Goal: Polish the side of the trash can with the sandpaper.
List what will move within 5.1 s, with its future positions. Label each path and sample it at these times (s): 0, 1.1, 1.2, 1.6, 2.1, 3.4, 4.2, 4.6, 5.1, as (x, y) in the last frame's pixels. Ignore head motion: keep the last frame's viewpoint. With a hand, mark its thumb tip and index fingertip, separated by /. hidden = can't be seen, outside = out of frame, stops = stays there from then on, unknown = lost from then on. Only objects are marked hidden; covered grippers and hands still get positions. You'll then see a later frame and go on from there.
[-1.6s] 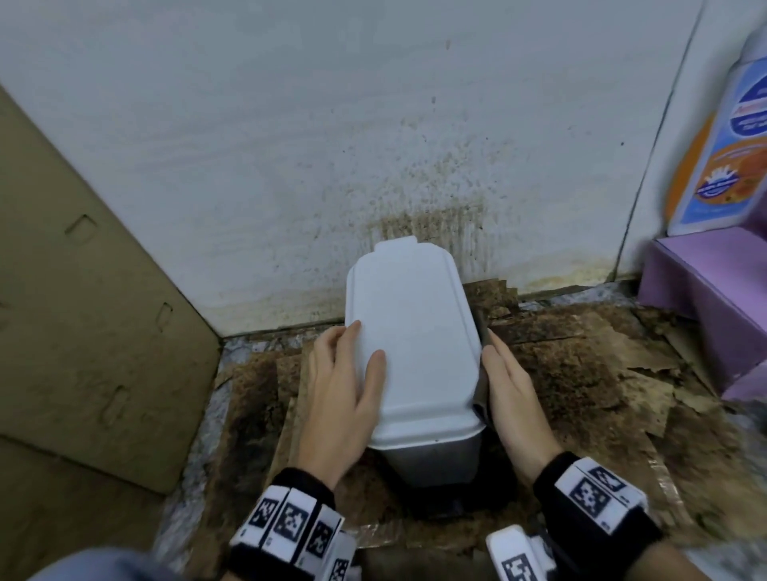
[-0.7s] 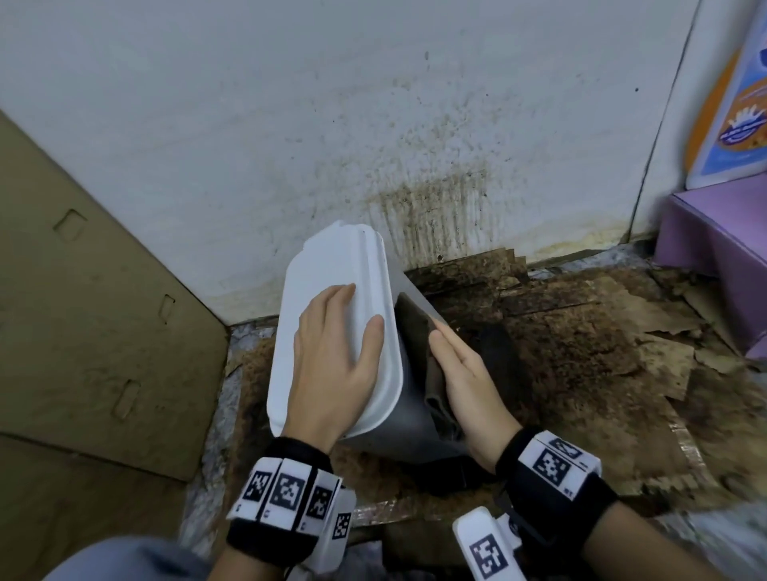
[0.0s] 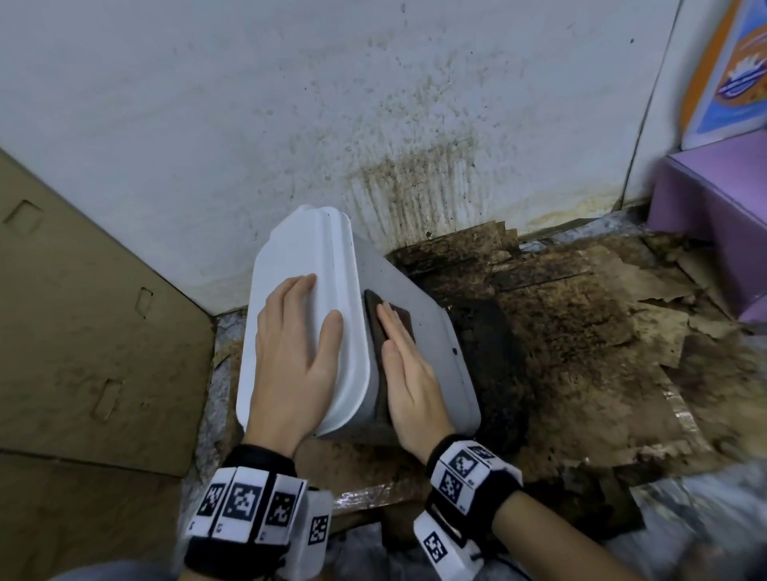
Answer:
grey trash can with white lid: (348, 333) (345, 334) (344, 335) (347, 337) (340, 336) (344, 337) (328, 332) (331, 325) (338, 326)
dark brown folded sandpaper: (386, 341) (383, 345) (401, 354) (452, 379) (391, 349) (413, 357) (367, 299) (398, 312) (433, 332)
left hand: (331, 313)/(316, 277) (326, 324)/(308, 280) (326, 325)/(308, 280) (329, 324)/(311, 279) (320, 328)/(304, 282) (328, 323)/(307, 279) (323, 320)/(301, 275) (322, 323)/(302, 279) (316, 325)/(296, 283)
right hand: (389, 343)/(383, 308) (394, 356)/(392, 316) (410, 363)/(407, 326) (455, 374)/(462, 357) (392, 357)/(396, 316) (410, 346)/(421, 326) (360, 289)/(367, 259) (392, 305)/(399, 279) (424, 315)/(434, 303)

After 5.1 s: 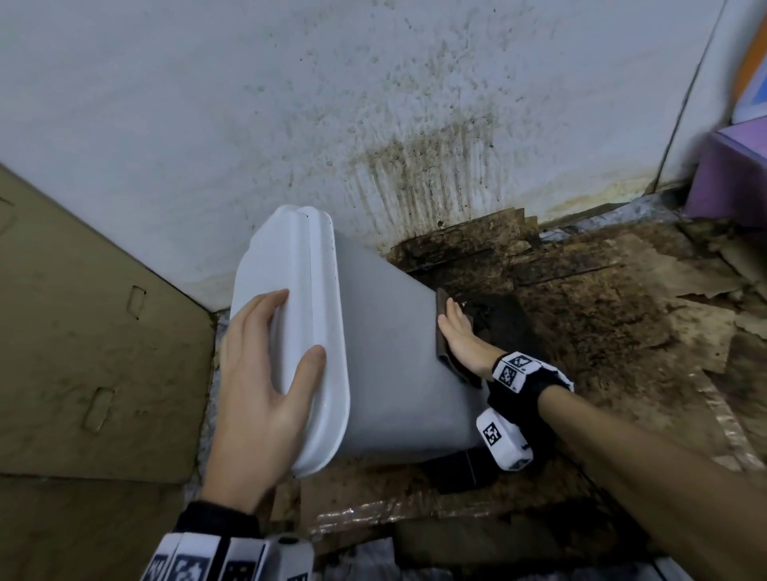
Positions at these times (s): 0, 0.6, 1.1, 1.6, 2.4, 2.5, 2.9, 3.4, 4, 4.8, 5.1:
grey trash can with white lid: (343, 347) (343, 346) (343, 347) (340, 353) (342, 353) (340, 356) (337, 360) (336, 363) (331, 365) (329, 356) (338, 352)
dark brown folded sandpaper: (448, 335) (382, 321) (399, 321) (429, 346) (446, 372) (447, 371) (393, 367) (413, 369) (399, 367) (371, 290) (403, 297)
left hand: (316, 349)/(292, 295) (317, 349)/(294, 297) (306, 353)/(287, 300) (300, 357)/(277, 304) (314, 350)/(289, 297) (317, 350)/(291, 295) (316, 351)/(290, 296) (314, 352)/(286, 297) (320, 353)/(295, 295) (323, 344)/(293, 287) (332, 346)/(300, 288)
right hand: (438, 317)/(448, 302) (368, 304)/(379, 274) (393, 318)/(395, 285) (424, 345)/(426, 314) (450, 373)/(439, 339) (450, 374)/(443, 340) (392, 376)/(385, 329) (419, 387)/(410, 345) (399, 386)/(393, 336) (365, 291)/(366, 256) (393, 281)/(397, 254)

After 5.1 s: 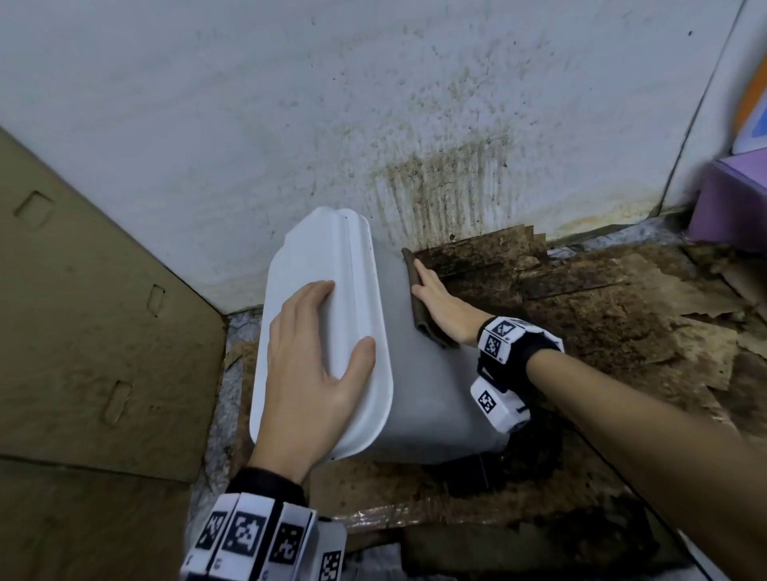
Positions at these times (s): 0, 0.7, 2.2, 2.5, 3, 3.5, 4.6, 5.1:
grey trash can with white lid: (369, 345) (371, 343) (351, 359) (347, 359) (351, 355) stops
dark brown folded sandpaper: (421, 302) (452, 338) (372, 297) (367, 262) (383, 339) (377, 318) (371, 264) (367, 350)
left hand: (365, 338)/(335, 285) (370, 339)/(341, 285) (334, 330)/(333, 284) (329, 329)/(329, 282) (338, 332)/(339, 284) (340, 330)/(342, 280) (344, 326)/(343, 281) (335, 332)/(335, 285)
right hand: (412, 286)/(415, 261) (439, 324)/(451, 306) (362, 300)/(371, 261) (350, 227)/(357, 211) (384, 363)/(381, 312) (374, 320)/(356, 279) (358, 253)/(353, 224) (366, 362)/(352, 303)

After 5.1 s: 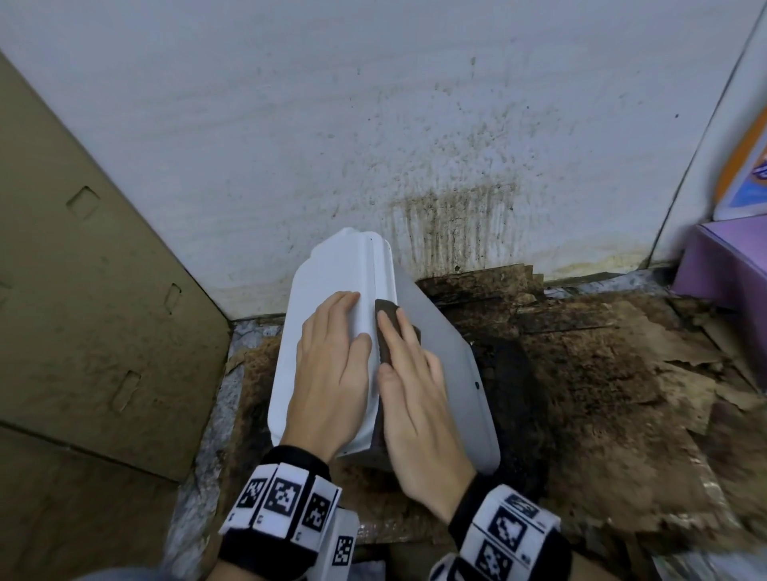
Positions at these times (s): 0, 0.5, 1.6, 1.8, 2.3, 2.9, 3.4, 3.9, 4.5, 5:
grey trash can with white lid: (372, 357) (367, 361) (387, 361) (378, 359) (382, 363) (387, 365) (418, 359) (461, 357) (460, 359) (462, 352)
dark brown folded sandpaper: (388, 353) (387, 322) (452, 396) (413, 382) (458, 399) (459, 382) (466, 336) (533, 323) (538, 337) (539, 346)
left hand: (359, 335)/(360, 296) (353, 335)/(355, 295) (363, 334)/(364, 294) (354, 336)/(356, 296) (355, 337)/(358, 296) (361, 336)/(363, 297) (429, 321)/(429, 285) (386, 311)/(390, 289) (438, 335)/(395, 346) (428, 313)/(405, 320)
right hand: (386, 364)/(379, 311) (385, 313)/(383, 272) (450, 399)/(448, 357) (413, 388)/(410, 340) (451, 395)/(453, 366) (470, 379)/(450, 376) (476, 314)/(460, 283) (502, 317)/(521, 281) (479, 338)/(532, 287) (471, 340)/(549, 312)

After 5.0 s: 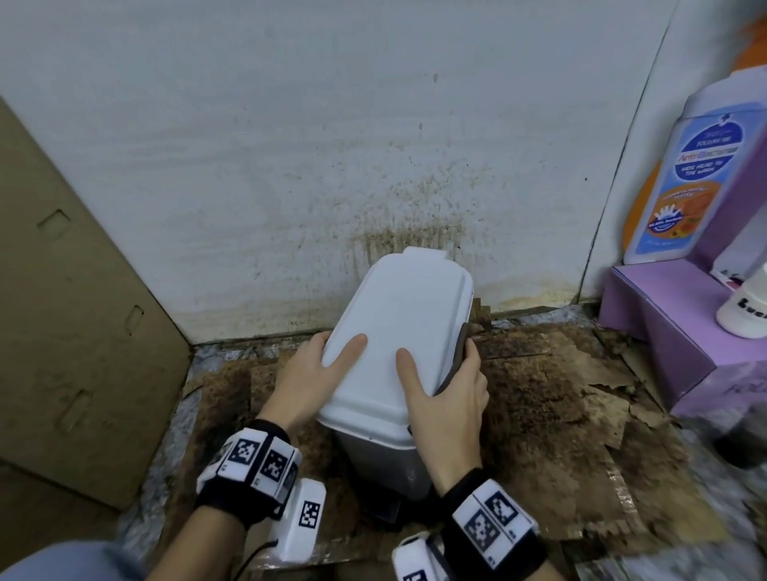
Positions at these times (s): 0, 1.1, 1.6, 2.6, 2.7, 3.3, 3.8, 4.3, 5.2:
grey trash can with white lid: (395, 365) (390, 361) (401, 369) (405, 371) (405, 369) (397, 374) (353, 371) (336, 361) (323, 364)
dark brown folded sandpaper: (457, 359) (472, 273) (504, 318) (522, 310) (528, 321) (520, 316) (440, 312) (425, 317) (357, 354)
left hand: (366, 331)/(351, 338) (344, 358)/(300, 350) (313, 330)/(278, 321) (310, 336)/(299, 325) (309, 328)/(307, 316) (296, 319)/(283, 307) (402, 300)/(403, 270) (377, 293)/(382, 263) (341, 290)/(348, 260)
right hand: (400, 353)/(468, 333) (443, 274)/(465, 254) (470, 311)/(515, 301) (497, 302)/(521, 282) (506, 311)/(530, 294) (525, 329)/(518, 310) (453, 308)/(434, 292) (440, 301)/(435, 282) (365, 337)/(366, 300)

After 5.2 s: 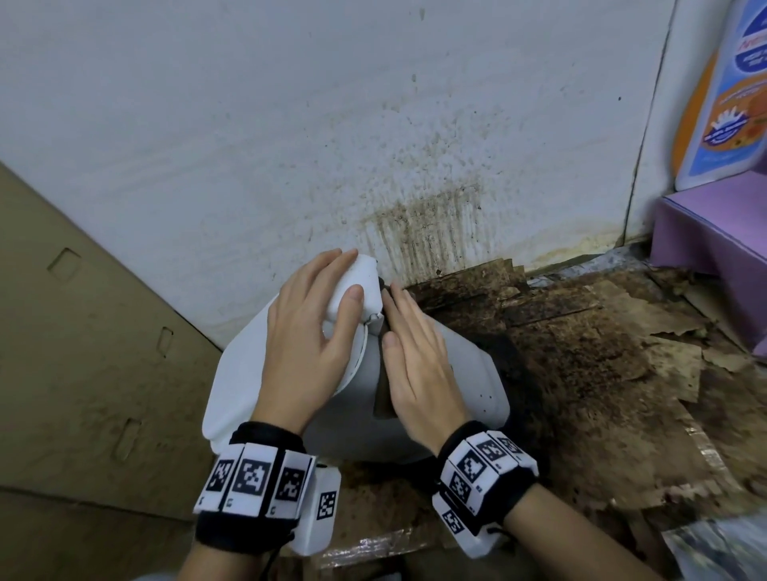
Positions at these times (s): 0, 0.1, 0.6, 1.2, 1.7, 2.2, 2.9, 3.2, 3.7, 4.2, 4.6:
dark brown folded sandpaper: (385, 353) (385, 351) (445, 358) (386, 336) (467, 369) (375, 333) (462, 368) (370, 330) (439, 355) (434, 350) (372, 334)
left hand: (352, 288)/(355, 252) (352, 290)/(355, 254) (350, 285)/(354, 250) (348, 286)/(353, 253) (335, 286)/(342, 253) (328, 288)/(335, 257) (322, 286)/(330, 257) (330, 288)/(338, 258) (315, 288)/(323, 257) (333, 289)/(339, 256) (324, 293)/(330, 260)
right hand: (390, 333)/(385, 290) (394, 332)/(390, 291) (454, 345)/(450, 318) (399, 318)/(390, 282) (477, 357)/(469, 335) (388, 313)/(384, 282) (470, 348)/(466, 330) (385, 311)/(377, 278) (450, 345)/(442, 317) (443, 335)/(441, 308) (386, 322)/(378, 284)

